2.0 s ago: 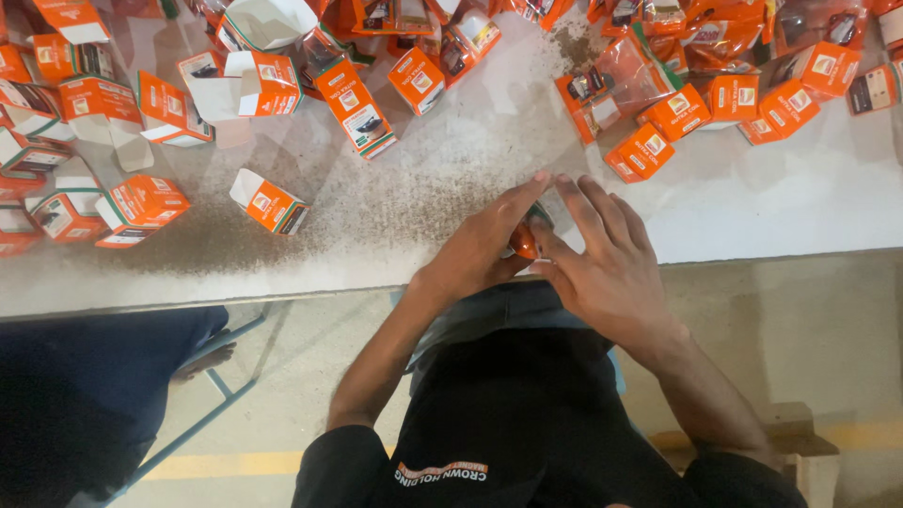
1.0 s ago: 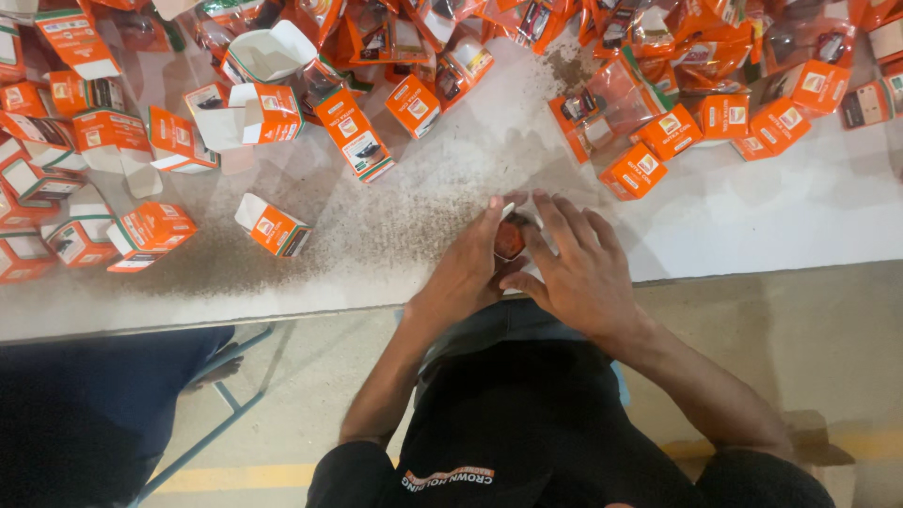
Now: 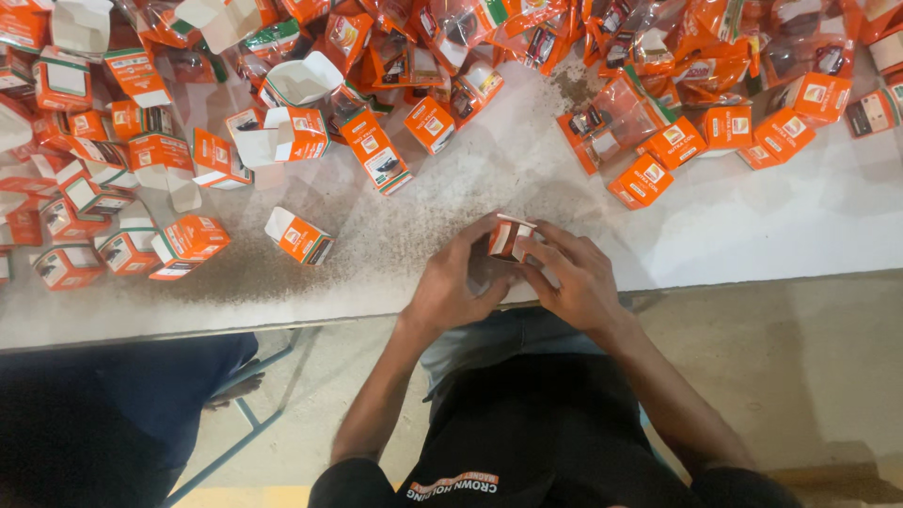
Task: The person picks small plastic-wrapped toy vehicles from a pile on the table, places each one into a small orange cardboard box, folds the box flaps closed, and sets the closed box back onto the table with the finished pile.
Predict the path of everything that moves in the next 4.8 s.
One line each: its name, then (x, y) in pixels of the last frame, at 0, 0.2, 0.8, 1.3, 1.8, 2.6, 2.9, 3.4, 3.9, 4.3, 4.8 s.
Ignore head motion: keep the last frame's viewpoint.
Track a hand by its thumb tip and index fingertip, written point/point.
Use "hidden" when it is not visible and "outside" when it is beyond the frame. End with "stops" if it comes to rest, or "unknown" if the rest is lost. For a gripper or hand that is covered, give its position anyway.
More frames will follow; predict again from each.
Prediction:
small orange cardboard box: (511, 238) (512, 241) (523, 247) (515, 243) (514, 262) (517, 260) (519, 263) (665, 255) (723, 217) (782, 186) (782, 186)
small orange cardboard box: (374, 151) (374, 151) (374, 151) (374, 151) (374, 151) (374, 151) (374, 151) (377, 150) (395, 202) (486, 237) (503, 230)
toy in orange plastic wrapper: (614, 120) (614, 120) (614, 120) (614, 120) (614, 120) (614, 120) (614, 120) (614, 120) (614, 120) (621, 106) (566, 238)
left hand: (508, 273)/(495, 223) (502, 245)/(490, 215) (513, 258)/(521, 231) (512, 273)/(518, 239) (507, 279)/(504, 273) (512, 290)/(512, 275) (505, 295)/(511, 281) (418, 177)/(342, 135) (402, 225)/(381, 181) (518, 264)/(488, 220) (514, 266)/(483, 226)
right hand: (521, 268)/(523, 238) (521, 272)/(525, 239) (527, 274)/(533, 241) (527, 272)/(528, 240) (534, 281)/(536, 275) (523, 281)/(524, 267) (526, 292)/(525, 278) (704, 259)/(708, 241) (711, 229)/(742, 202) (591, 166)/(601, 121) (581, 262)/(592, 224)

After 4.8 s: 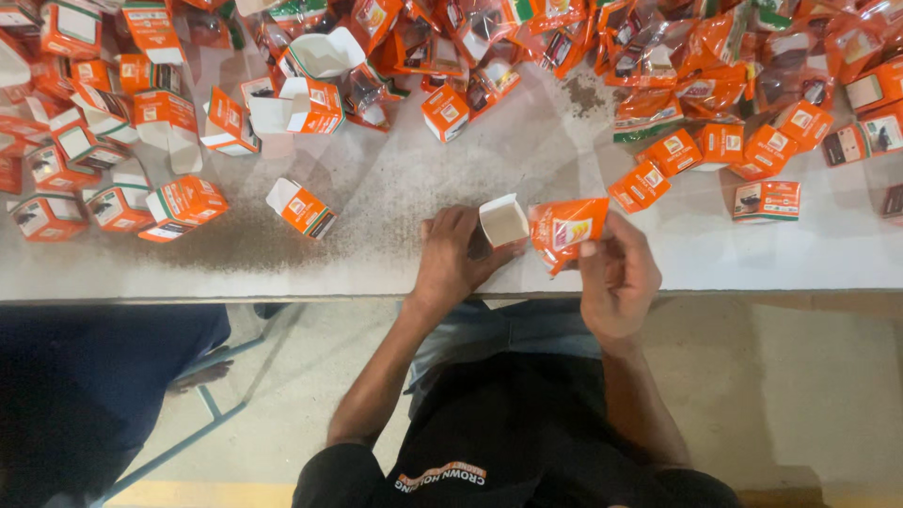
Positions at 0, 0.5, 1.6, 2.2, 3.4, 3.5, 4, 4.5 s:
toy in orange plastic wrapper: (567, 230) (506, 241) (503, 236) (501, 234) hidden hidden hidden hidden
left hand: (515, 254)/(488, 212) (504, 271)/(488, 232) (510, 264)/(492, 225) (509, 261)/(494, 219) (483, 260)/(497, 212) (486, 259)/(497, 219) (489, 257)/(495, 243) (490, 256)/(483, 240)
right hand: (584, 247)/(597, 212) (519, 252)/(514, 225) (512, 256)/(512, 223) (501, 236)/(504, 218) (515, 255)/(505, 223) (511, 257)/(504, 230) (505, 265)/(509, 241) (513, 261)/(528, 256)

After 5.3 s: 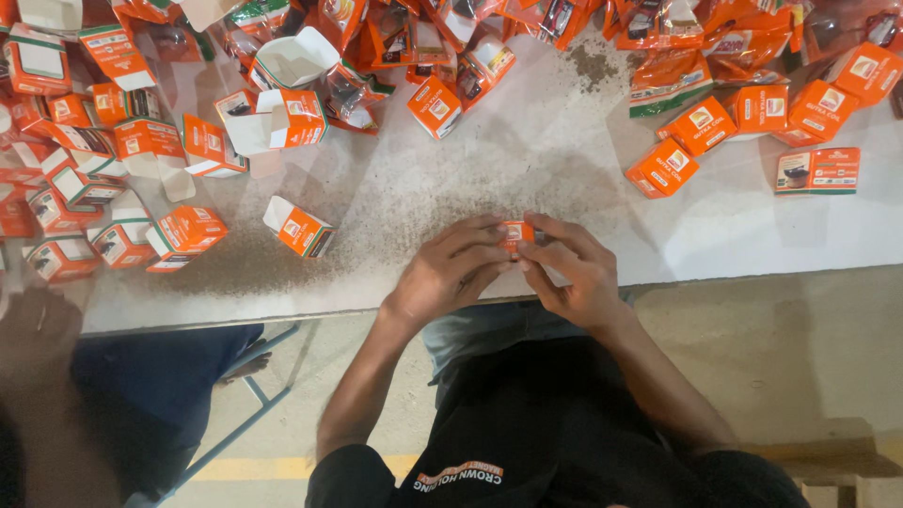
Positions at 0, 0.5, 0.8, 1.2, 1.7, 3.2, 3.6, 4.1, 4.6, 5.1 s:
small orange cardboard box: (817, 172) (817, 172) (817, 172) (850, 159) hidden hidden hidden hidden hidden hidden
small orange cardboard box: (516, 236) (567, 255) (755, 170) (777, 160) outside outside stops
small orange cardboard box: (295, 59) (295, 59) (295, 59) (295, 59) (295, 59) (457, 181) (562, 252) (577, 250) (571, 252) (586, 247)
toy in orange plastic wrapper: hidden hidden hidden hidden hidden (645, 149) (646, 266) (604, 264) (575, 256) (577, 253)
closed orange cardboard box: (435, 106) (435, 106) (494, 128) (669, 126) (788, 91) (781, 110) stops
closed orange cardboard box: (662, 168) (662, 168) (662, 168) (709, 154) (858, 91) (849, 98) stops
closed orange cardboard box: (700, 126) (700, 126) (700, 126) (732, 107) (836, 35) (817, 52) stops
closed orange cardboard box: (761, 109) (761, 109) (761, 109) (775, 109) (895, 38) (886, 39) stops
closed orange cardboard box: (814, 113) (814, 113) (814, 113) (825, 112) outside outside stops
closed orange cardboard box: (864, 73) (864, 73) (864, 73) (864, 73) outside hidden hidden hidden hidden hidden
left hand: (505, 272)/(505, 256) (471, 228)/(486, 183) (538, 232)/(504, 131) (690, 221)/(734, 100) (798, 171)/(877, 78) (467, 220)/(473, 185) (579, 277)/(560, 187) (590, 282)/(591, 203) (587, 284)/(594, 221) (585, 279)/(590, 221)
right hand: (526, 260)/(523, 244) (569, 277)/(579, 259) (695, 220)/(786, 170) (692, 200)/(861, 137) (846, 123)/outside (696, 123)/(676, 123) (662, 280)/(696, 227) (627, 269)/(644, 242) (586, 246)/(589, 235) (591, 248)/(593, 234)

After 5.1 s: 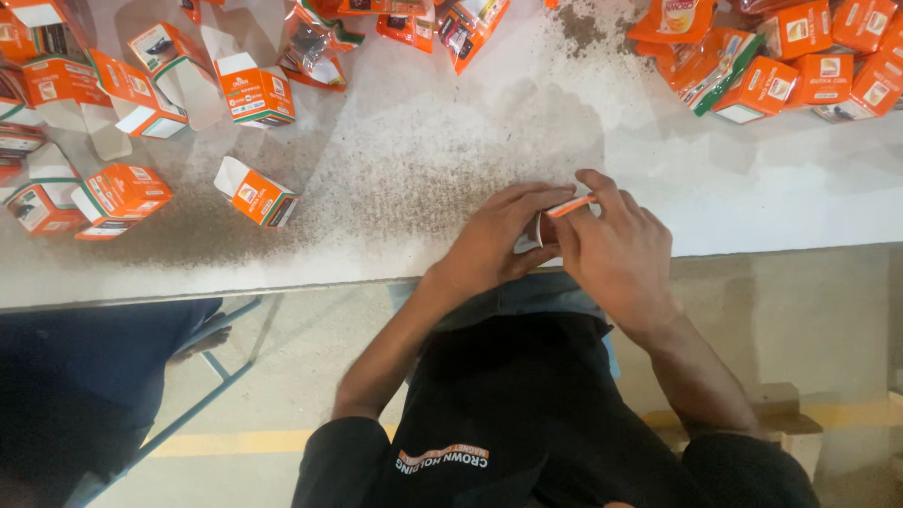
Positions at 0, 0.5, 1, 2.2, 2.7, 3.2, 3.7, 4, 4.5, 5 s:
small orange cardboard box: (560, 223) (551, 207) (548, 193) (541, 206) (539, 204) (542, 202) (546, 201) (674, 145) (712, 139) (712, 139)
small orange cardboard box: (257, 193) (257, 193) (257, 193) (257, 193) (257, 193) (257, 193) (257, 193) (257, 193) (431, 196) (520, 190)
toy in orange plastic wrapper: (550, 229) (547, 208) hidden hidden hidden hidden hidden hidden hidden hidden
toy in orange plastic wrapper: (471, 27) (471, 27) (471, 27) (471, 27) (471, 27) (471, 27) (471, 27) (471, 27) (461, 0) (609, 227)
left hand: (558, 256)/(567, 196) (546, 233)/(517, 194) (539, 227)/(541, 182) (531, 231)/(542, 213) (532, 236)/(529, 220) (533, 230)/(532, 216) (533, 234)/(537, 218) (289, 187)/(190, 174) (456, 224)/(437, 156) (528, 226)/(506, 173)
right hand: (565, 224)/(567, 209) (533, 240)/(558, 202) (546, 232)/(557, 192) (556, 226)/(553, 199) (558, 225)/(552, 214) (559, 222)/(555, 212) (552, 244)/(550, 228) (664, 185)/(684, 159) (451, 44)/outside (620, 247)/(645, 198)

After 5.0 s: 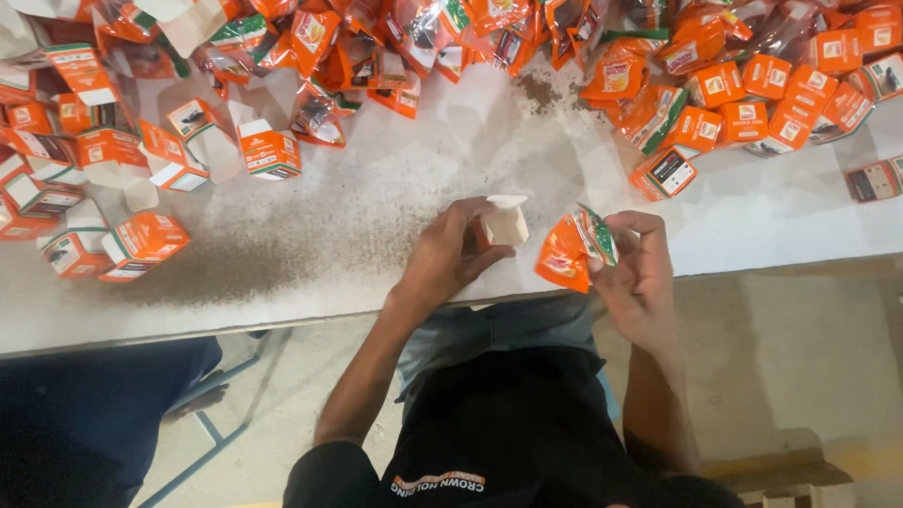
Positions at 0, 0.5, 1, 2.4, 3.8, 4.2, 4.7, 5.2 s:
small orange cardboard box: (499, 226) (510, 220) (496, 213) (496, 221) (498, 227) (496, 225) (501, 224) (615, 133)
small orange cardboard box: (269, 152) (269, 152) (269, 152) (269, 152) (269, 152) (269, 152) (269, 152) (320, 167)
toy in orange plastic wrapper: (576, 248) (526, 234) (501, 222) (493, 224) hidden hidden hidden hidden
left hand: (506, 253)/(483, 206) (510, 256)/(509, 198) (512, 258)/(494, 187) (507, 244)/(471, 211) (492, 248)/(493, 238) (497, 245)/(492, 229) (484, 263)/(490, 244) (335, 177)/(306, 149)
right hand: (583, 262)/(600, 217) (542, 241)/(542, 209) (515, 229)/(520, 211) (507, 238)/(528, 201) (517, 254)/(517, 233) (510, 240)/(507, 226) (506, 242)/(513, 231) (447, 216)/(432, 177)

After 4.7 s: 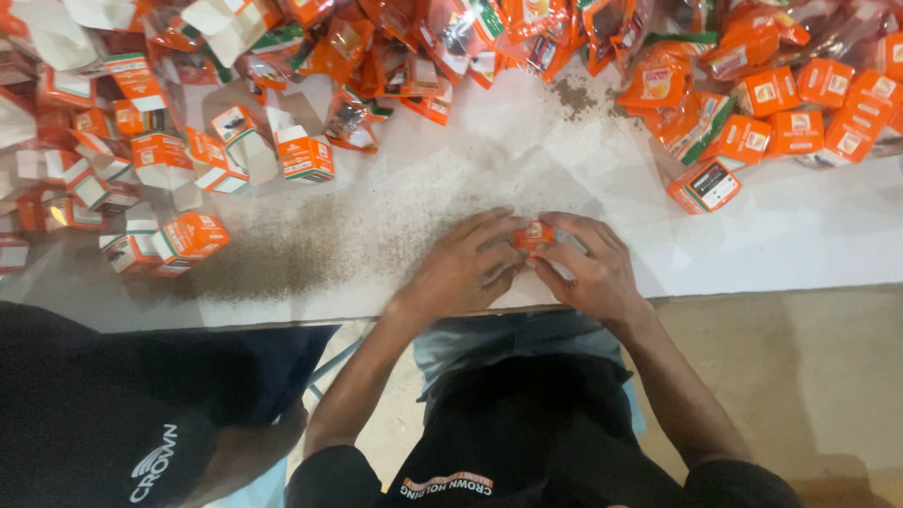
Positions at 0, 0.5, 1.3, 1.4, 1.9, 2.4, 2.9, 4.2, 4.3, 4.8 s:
small orange cardboard box: (532, 236) (656, 146) stops
small orange cardboard box: (305, 155) (352, 176) (520, 228) (531, 236) (525, 222) (525, 231) (525, 232) (521, 219) (520, 222) (520, 230)
toy in orange plastic wrapper: hidden hidden (602, 251) (599, 248) (536, 231) (528, 236) (522, 239) hidden hidden hidden
toy in clear, orange and green wrapper: (354, 120) (364, 126) (425, 167) stops
left hand: (513, 275)/(520, 257) (368, 186)/(342, 159) (533, 263)/(512, 197) (547, 273)/(537, 199) (536, 265)/(518, 190) (531, 259)/(519, 207) (529, 257)/(524, 211) (509, 247)/(515, 211) (507, 247)/(514, 209) (514, 251)/(510, 233)
right hand: (537, 255)/(544, 245) (477, 227)/(464, 189) (594, 270)/(608, 211) (593, 267)/(610, 223) (540, 247)/(545, 219) (531, 244)/(530, 216) (537, 243)/(535, 227) (528, 252)/(529, 213) (529, 253)/(527, 216) (536, 250)/(545, 247)

